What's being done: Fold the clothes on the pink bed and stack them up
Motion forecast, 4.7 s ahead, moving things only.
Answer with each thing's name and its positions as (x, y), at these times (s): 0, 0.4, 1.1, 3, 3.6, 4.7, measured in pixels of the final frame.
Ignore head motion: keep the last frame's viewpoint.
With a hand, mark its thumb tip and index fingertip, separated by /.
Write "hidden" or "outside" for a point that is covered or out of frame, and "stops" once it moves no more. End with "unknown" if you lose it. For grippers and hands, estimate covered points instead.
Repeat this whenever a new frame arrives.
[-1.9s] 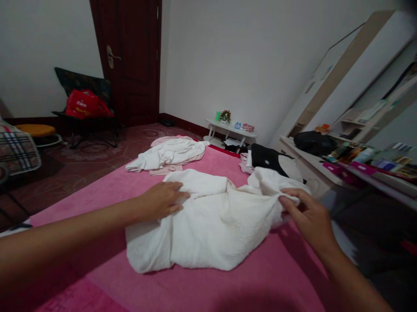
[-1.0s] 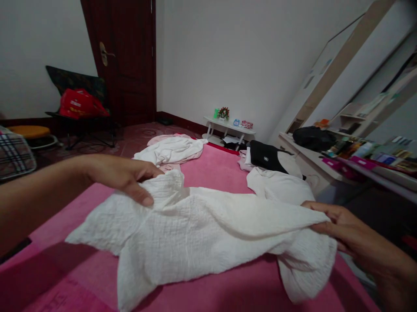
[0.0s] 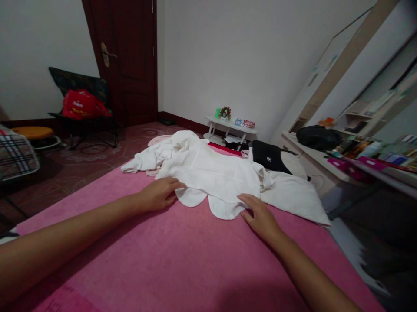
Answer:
white short-sleeved shirt: (212, 178) (213, 181) (208, 203) (205, 237) (214, 222) (202, 230)
left hand: (175, 195)/(187, 188) (171, 197)/(182, 201) (185, 258)/(191, 254) (147, 240)/(156, 239) (212, 189)/(214, 187) (195, 173)/(200, 164)
right hand: (246, 212)/(237, 198) (253, 205)/(240, 203) (245, 277)/(233, 279) unknown

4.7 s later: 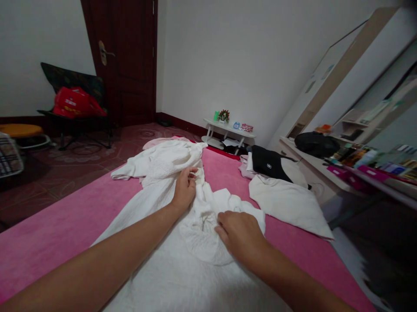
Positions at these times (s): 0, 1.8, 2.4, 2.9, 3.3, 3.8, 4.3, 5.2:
white short-sleeved shirt: (199, 247) hidden (194, 228) (199, 229) (204, 226) (201, 226) (208, 224) (208, 210)
right hand: (221, 225)/(222, 226) (230, 185)/(228, 180) (237, 182)/(245, 173) (241, 181)/(241, 181) (241, 177)/(245, 171) (230, 183)/(233, 177) (235, 223)/(233, 209) (233, 241)/(229, 244)

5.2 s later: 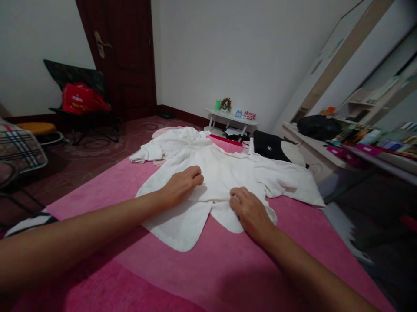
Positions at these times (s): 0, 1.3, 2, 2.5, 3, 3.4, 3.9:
white short-sleeved shirt: (214, 186) (210, 194) (210, 201) (211, 205) stops
left hand: (196, 185)/(199, 188) (187, 236)/(192, 232) unknown
right hand: (235, 202)/(232, 205) (238, 242)/(231, 235) unknown

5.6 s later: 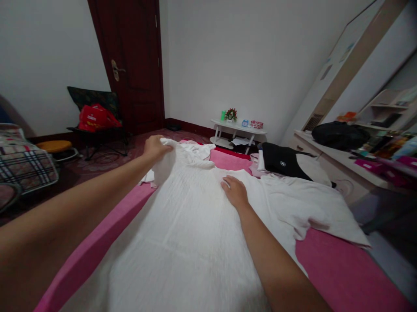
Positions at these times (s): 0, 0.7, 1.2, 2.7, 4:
white short-sleeved shirt: (195, 230) (201, 246) (204, 252) (226, 240) (217, 236)
left hand: (177, 148)/(172, 144) (156, 227)/(162, 195) (135, 253)/(142, 238) (226, 207)/(229, 197) (200, 186)/(203, 176)
right hand: (223, 182)/(222, 178) (228, 176)/(225, 175) (217, 205)/(212, 199) (263, 166)/(256, 165) (228, 182)/(226, 179)

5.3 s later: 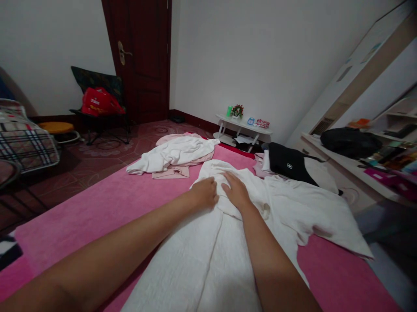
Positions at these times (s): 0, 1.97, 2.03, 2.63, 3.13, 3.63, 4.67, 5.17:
white short-sleeved shirt: (218, 236) (222, 234) (221, 233) (219, 235) (219, 237) (219, 238) (234, 244) (227, 247)
right hand: (225, 184)/(221, 173) (215, 192)/(212, 183) (219, 188)/(216, 184) (234, 203)/(231, 199) (207, 205)/(212, 211) (197, 211)/(199, 208) (194, 229)/(193, 216) (311, 214)/(327, 203)

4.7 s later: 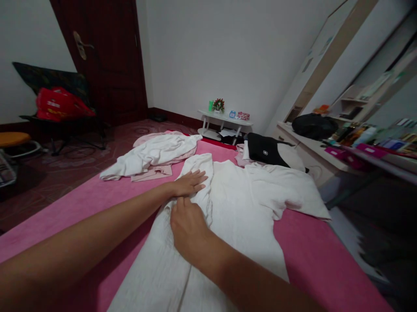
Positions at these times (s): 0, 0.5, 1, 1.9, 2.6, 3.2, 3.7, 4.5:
white short-sleeved shirt: (218, 230) (215, 234) (217, 235) (209, 245) (201, 248) (194, 235) (197, 229) (194, 229)
left hand: (205, 187)/(208, 178) (212, 202)/(212, 183) (215, 203)/(214, 186) (220, 206)/(221, 175) (216, 164)/(219, 164) (181, 168)/(184, 169) (178, 167)/(181, 168) (199, 179)/(190, 180)
right hand: (177, 223)/(177, 211) (281, 192)/(294, 180) (287, 194)/(291, 196) (269, 265)/(267, 233) (250, 296)/(241, 241) (226, 179)/(222, 173) (213, 178)/(213, 171) (210, 179)/(205, 177)

